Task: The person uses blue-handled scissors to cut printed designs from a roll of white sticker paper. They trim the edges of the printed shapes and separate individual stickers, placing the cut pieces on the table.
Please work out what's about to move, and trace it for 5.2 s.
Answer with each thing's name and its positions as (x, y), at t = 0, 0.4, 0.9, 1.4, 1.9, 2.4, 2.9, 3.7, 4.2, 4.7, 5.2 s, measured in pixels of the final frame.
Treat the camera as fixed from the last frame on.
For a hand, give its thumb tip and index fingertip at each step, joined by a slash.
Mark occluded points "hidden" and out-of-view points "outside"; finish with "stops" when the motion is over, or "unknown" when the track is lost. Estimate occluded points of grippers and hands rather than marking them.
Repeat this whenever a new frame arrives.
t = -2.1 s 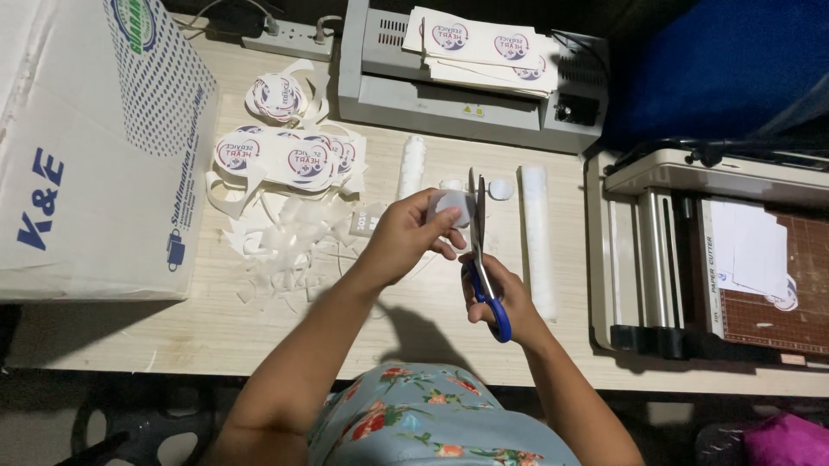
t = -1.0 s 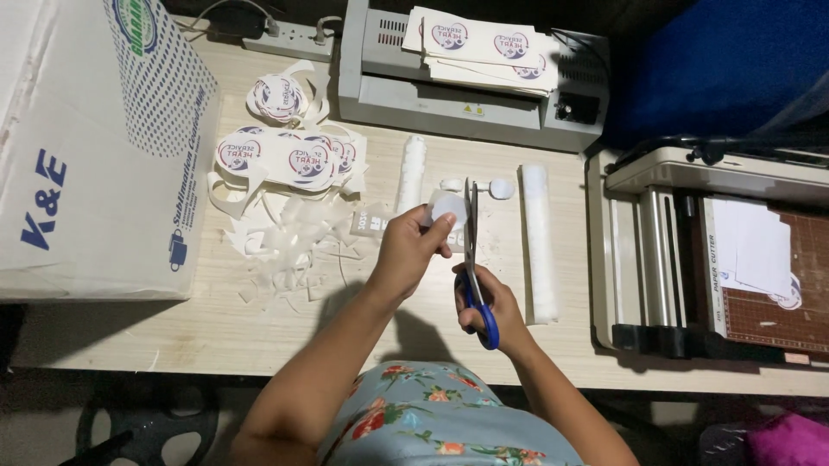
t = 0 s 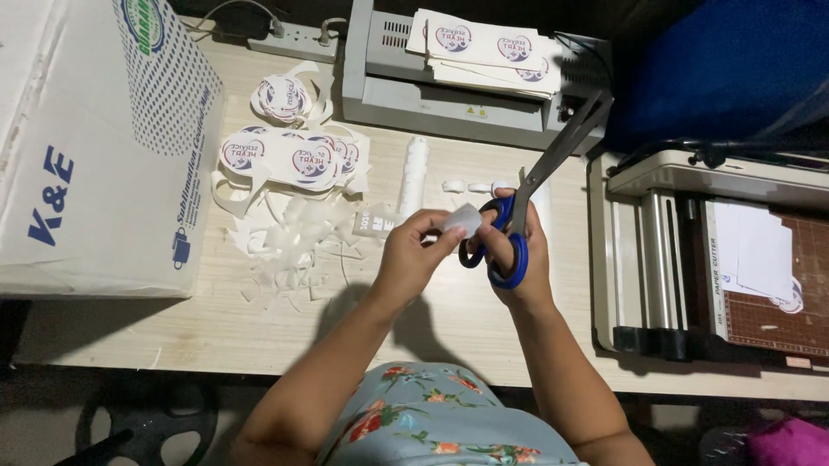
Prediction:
blue-handled scissors: (523, 197) (470, 248) (468, 246) (469, 246) (468, 249) (477, 245) (479, 243) (492, 248) (484, 243) (495, 231) (525, 179)
round white sticker piece: (464, 221) (452, 201) (454, 205) (458, 208) (458, 210) (461, 204) (464, 202) (470, 204) (465, 206) (454, 196) (468, 199)
left hand: (464, 235)/(462, 230) (453, 210)/(461, 203) (455, 213)/(456, 219) (460, 216)/(455, 228) (462, 216)/(458, 231) (461, 213)/(460, 217) (466, 213)/(469, 211) (470, 215)/(465, 219) (470, 214)/(475, 213) (450, 203)/(447, 205) (463, 212)/(459, 208)
right hand: (484, 228)/(496, 192) (479, 330)/(445, 247) (478, 329)/(443, 245) (480, 329)/(445, 245) (478, 327)/(444, 250) (476, 321)/(452, 250) (488, 320)/(453, 249) (494, 322)/(470, 254) (495, 312)/(461, 256) (471, 280)/(474, 237) (486, 205)/(501, 172)

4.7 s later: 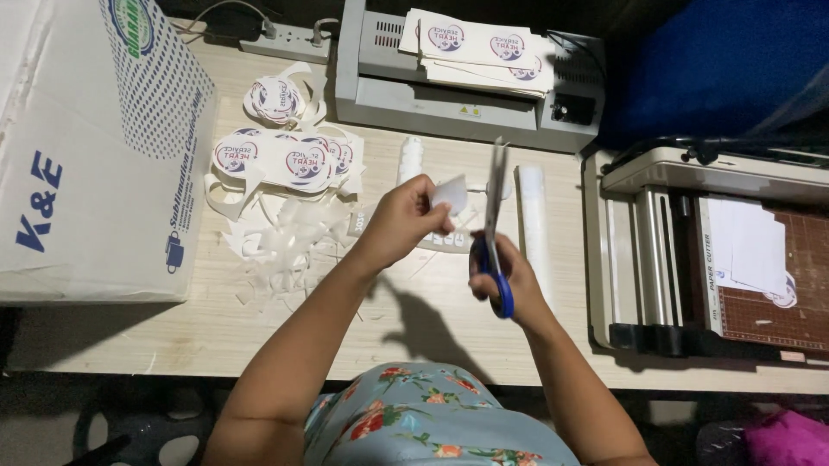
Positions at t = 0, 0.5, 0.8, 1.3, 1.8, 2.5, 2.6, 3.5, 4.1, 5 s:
blue-handled scissors: (491, 230) (520, 178) (486, 212) (467, 234) (471, 235) (472, 238) (474, 238) (479, 243) (483, 246) (485, 241)
round white sticker piece: (449, 195) (464, 198) (442, 190) (452, 192) (454, 197) (455, 200) (456, 200) (459, 207) (462, 205) (468, 201)
left hand: (445, 202)/(442, 204) (458, 211)/(454, 207) (440, 192)/(445, 194) (453, 196)/(451, 208) (455, 202)/(452, 212) (459, 204)/(456, 214) (458, 204)/(456, 211) (461, 214)/(449, 222) (464, 213)/(458, 218) (477, 210)/(476, 219)
right hand: (467, 280)/(471, 236) (481, 204)/(496, 171) (467, 258)/(464, 210) (471, 309)/(443, 235) (474, 311)/(447, 241) (474, 310)/(449, 243) (475, 312)/(450, 244) (486, 321)/(456, 250) (485, 313)/(463, 257) (486, 312)/(459, 247)

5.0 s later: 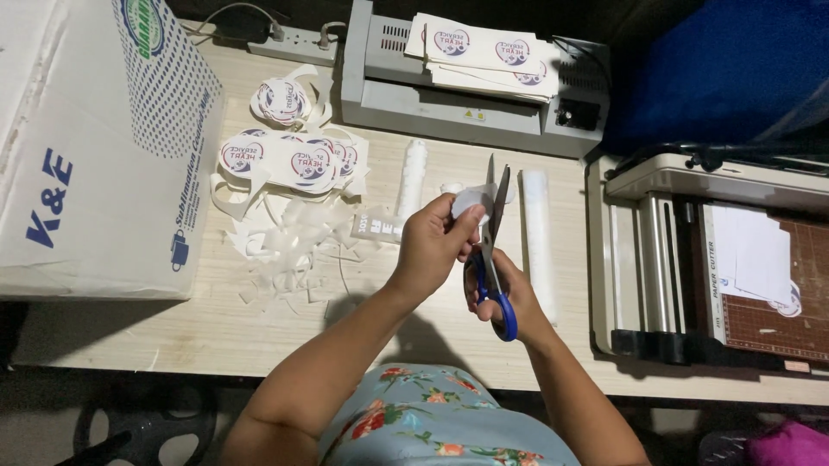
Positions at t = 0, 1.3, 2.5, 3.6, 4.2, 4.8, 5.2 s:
blue-handled scissors: (487, 245) (496, 251) (497, 254) (485, 257) (513, 204) (478, 233) (477, 233)
round white sticker piece: (470, 205) (473, 212) (471, 221) (460, 219) (462, 236) (458, 191) (464, 194)
left hand: (479, 213)/(478, 223) (477, 222)/(476, 233) (474, 230)/(463, 240) (465, 227)/(450, 240) (463, 256)/(446, 256) (461, 192)/(463, 197) (465, 197)/(464, 207)
right hand: (487, 314)/(461, 250) (498, 323)/(474, 254) (508, 330)/(477, 259) (493, 325)/(469, 268) (476, 243)/(490, 206) (475, 303)/(456, 234) (482, 313)/(453, 232)

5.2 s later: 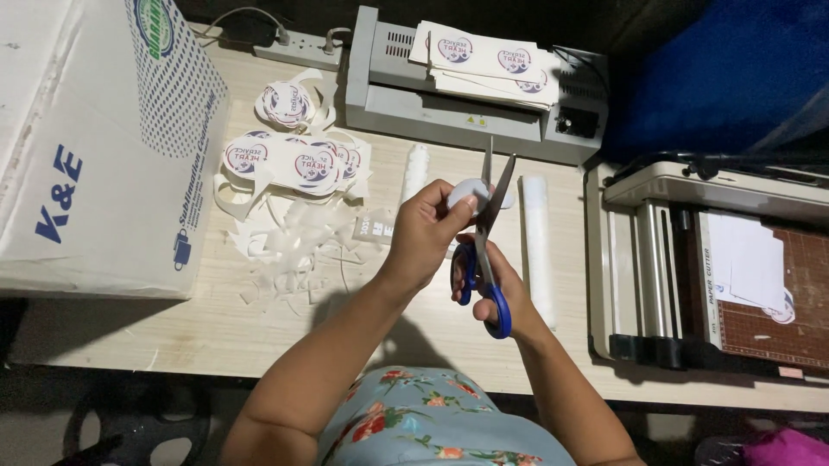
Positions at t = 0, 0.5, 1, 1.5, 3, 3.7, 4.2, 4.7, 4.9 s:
blue-handled scissors: (481, 236) (485, 239) (487, 239) (484, 240) (494, 252) (488, 256) (518, 215) (515, 230) (530, 210)
round white sticker piece: (469, 197) (470, 199) (469, 199) (474, 204) (472, 220) (467, 222) (456, 231) (482, 244) (501, 215)
left hand: (470, 200)/(468, 210) (472, 202)/(474, 209) (470, 202)/(471, 211) (477, 209)/(474, 220) (475, 223)/(469, 230) (472, 223)/(468, 229) (459, 234)/(462, 225) (472, 246)/(469, 247) (482, 239)/(479, 233)
right hand: (486, 314)/(457, 235) (487, 318)/(459, 236) (490, 315)/(463, 240) (491, 316)/(459, 242) (507, 330)/(471, 256) (496, 325)/(467, 265) (480, 259)/(498, 208) (487, 247)/(503, 230) (511, 217)/(527, 207)

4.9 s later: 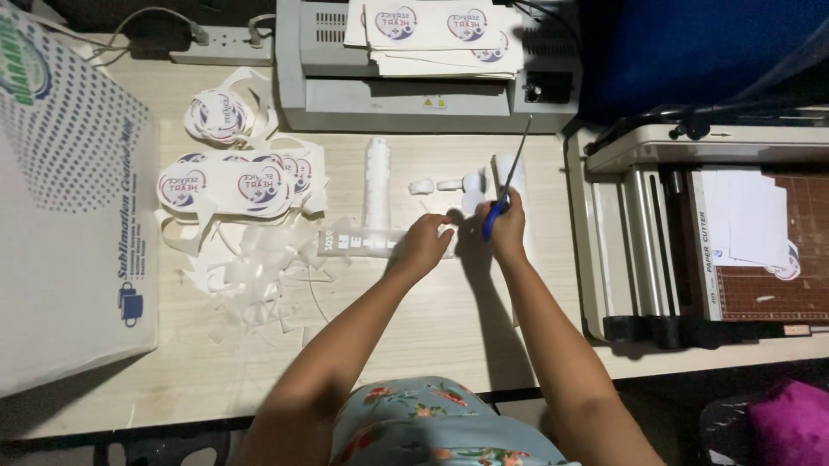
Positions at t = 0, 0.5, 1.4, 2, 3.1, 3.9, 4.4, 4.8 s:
blue-handled scissors: (504, 192) (499, 179) (443, 214) (416, 308) (415, 299) (415, 299) (419, 291) (414, 288)
round white sticker piece: (471, 203) (473, 182) (456, 205) stops
translucent strip with white letters: (383, 243) (383, 243) (357, 231) (292, 253) (295, 269) (292, 268) (303, 259) (313, 251)
left hand: (453, 231)/(450, 223) (453, 232)/(457, 209) (408, 260)/(414, 260) (359, 242)/(358, 227) (375, 250)/(376, 236) (373, 248)/(376, 236) (386, 248)/(388, 238) (384, 242)/(388, 236)
right hand: (483, 202)/(500, 187) (480, 198)/(499, 180) (430, 247)/(433, 208) (414, 383)/(405, 292) (405, 363)/(402, 303) (404, 362)/(401, 307) (407, 346)/(405, 300) (400, 329)/(405, 300)

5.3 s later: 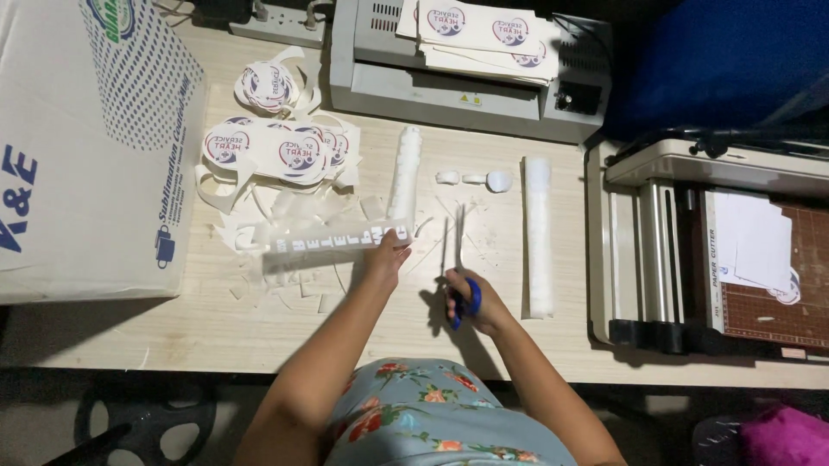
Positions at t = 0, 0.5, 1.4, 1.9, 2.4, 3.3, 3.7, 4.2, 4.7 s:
blue-handled scissors: (457, 268) (427, 194) (471, 220) (451, 250) (450, 256) (486, 205) (455, 250) (446, 257) (446, 262)
translucent strip with white letters: (341, 241) (367, 248) (359, 245) stops
small lettered sticker piece: hidden hidden (422, 208) (425, 202) (425, 204) (443, 233) (429, 209) stops
left hand: (394, 230)/(398, 231) (420, 249)/(419, 256) (437, 204)/(438, 205) (436, 197)/(436, 200) (435, 200)/(437, 202) (449, 239)/(446, 238) (430, 207)/(431, 207) stops
right hand: (452, 272)/(442, 275) (437, 218)/(434, 193) (455, 252)/(455, 217) (444, 303)/(434, 257) (436, 303)/(434, 266) (455, 236)/(468, 206) (446, 304)/(434, 249) (445, 318)/(428, 265) (431, 310)/(430, 273)

